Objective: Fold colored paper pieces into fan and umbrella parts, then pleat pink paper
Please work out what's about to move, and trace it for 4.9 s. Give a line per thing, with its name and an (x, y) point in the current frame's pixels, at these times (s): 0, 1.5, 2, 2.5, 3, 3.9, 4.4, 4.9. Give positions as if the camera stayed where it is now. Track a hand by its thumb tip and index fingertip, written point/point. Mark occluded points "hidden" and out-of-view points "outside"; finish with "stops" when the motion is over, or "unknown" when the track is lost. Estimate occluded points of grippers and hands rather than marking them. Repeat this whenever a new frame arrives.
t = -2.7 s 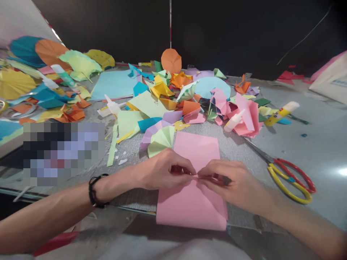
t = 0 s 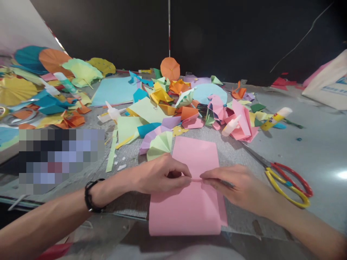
pink paper sheet: (188, 206) (196, 205) (200, 205) (201, 203) (202, 202) (193, 205) (194, 206) (191, 204)
left hand: (189, 180)/(188, 189) (190, 178)/(188, 185) (188, 172)/(186, 180) (186, 167)/(187, 173) (187, 174)/(189, 178) (189, 178)/(194, 180) (188, 181)/(194, 183) (185, 179)/(194, 181)
right hand: (207, 176)/(198, 180) (210, 174)/(202, 177) (215, 167)/(207, 172) (217, 166)/(208, 171) (212, 171)/(202, 173) (205, 181)/(198, 180) (210, 186)/(199, 183) (205, 185)/(197, 182)

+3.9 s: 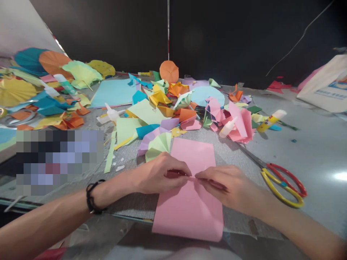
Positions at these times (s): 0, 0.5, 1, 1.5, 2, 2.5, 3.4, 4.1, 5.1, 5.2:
left hand: (186, 178)/(192, 181) (185, 181)/(191, 183) (182, 179)/(191, 182) (184, 180)/(192, 182) (183, 177)/(190, 180) (184, 176)/(190, 179) (187, 175)/(190, 179) (190, 178)/(190, 179) (189, 176)/(189, 176) (193, 180)/(191, 180)
right hand: (202, 181)/(195, 181) (207, 186)/(196, 183) (202, 186)/(194, 183) (197, 183)/(193, 184) (198, 180)/(193, 182) (200, 179)/(195, 180) stops

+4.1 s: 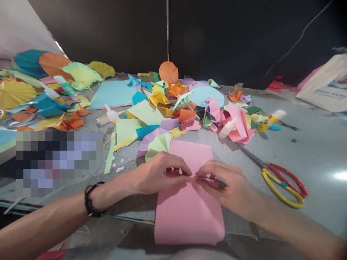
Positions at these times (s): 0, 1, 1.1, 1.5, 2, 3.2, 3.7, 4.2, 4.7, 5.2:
pink paper sheet: (190, 208) (188, 209) (191, 209) (191, 207) (187, 206) (189, 198) (191, 192) (192, 188) (192, 183) (194, 179)
left hand: (190, 179)/(190, 180) (189, 177)/(189, 177) (193, 181)/(191, 181) (194, 176)/(191, 176) (190, 174)/(191, 173) (189, 174)/(190, 172) (188, 172)/(190, 170) (187, 171)/(191, 170) stops
right hand: (198, 180)/(197, 182) (200, 178)/(197, 180) (200, 177)/(197, 179) (201, 175)/(200, 177) (202, 173)/(200, 177) (202, 175)/(200, 178) (204, 171)/(199, 173) stops

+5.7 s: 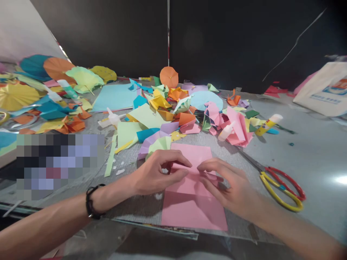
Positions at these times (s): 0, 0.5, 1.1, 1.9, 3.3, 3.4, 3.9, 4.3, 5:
pink paper sheet: (194, 178) (194, 175) (194, 173) (195, 174) (184, 219) (184, 221) (182, 221) (186, 224) (190, 205)
left hand: (187, 171)/(191, 169) (186, 170)/(190, 168) (187, 169)/(190, 167) (190, 178)/(195, 172) outside/(216, 172) outside/(215, 171) outside/(218, 172) outside/(215, 174) outside/(210, 165)
right hand: (203, 177)/(200, 174) (205, 176)/(199, 173) (203, 176)/(200, 173) (207, 177)/(201, 177) (197, 219)/(189, 217) (198, 219)/(188, 221) (197, 218)/(183, 215) (195, 218)/(185, 221) (203, 202)/(191, 201)

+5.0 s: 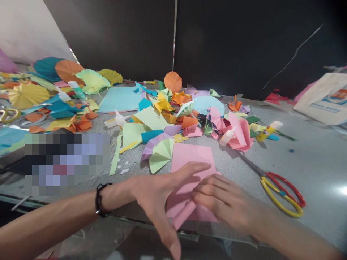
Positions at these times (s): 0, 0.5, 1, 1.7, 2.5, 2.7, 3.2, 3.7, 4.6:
pink paper sheet: (192, 204) (195, 178) (197, 172) (197, 169) (195, 169) (191, 169) (178, 180) (180, 181) (175, 182)
left hand: outside/(212, 167) (196, 183)/(192, 184) (193, 174)/(193, 176) (192, 173)/(195, 172) (194, 172)/(202, 172) (191, 173)/(203, 170) (182, 182)/(203, 173) (188, 190)/(199, 185) (190, 192)/(195, 190)
right hand: (205, 202)/(193, 202) (204, 181)/(197, 179) (207, 175)/(201, 174) (208, 173)/(204, 172) (202, 177)/(201, 177) (201, 179)/(198, 177) (226, 184)/(214, 184) (207, 188)/(204, 189) (208, 187)/(207, 195)

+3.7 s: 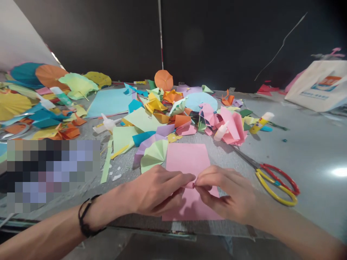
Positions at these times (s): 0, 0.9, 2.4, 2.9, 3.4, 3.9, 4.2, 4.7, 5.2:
pink paper sheet: (172, 183) (169, 184) (166, 180) stops
left hand: (181, 191)/(193, 185) (184, 193)/(190, 190) (183, 187)/(189, 178) (184, 188)/(188, 184) (183, 188)/(189, 180) (181, 186)/(190, 177) (181, 186)/(187, 178) stops
right hand: (201, 187)/(197, 190) (203, 186)/(201, 195) (202, 194)/(211, 206) (197, 187)/(210, 193) (197, 185)/(210, 190) (201, 181)/(195, 183) (200, 181)/(193, 185) (200, 182)/(196, 190) (201, 180)/(197, 187)

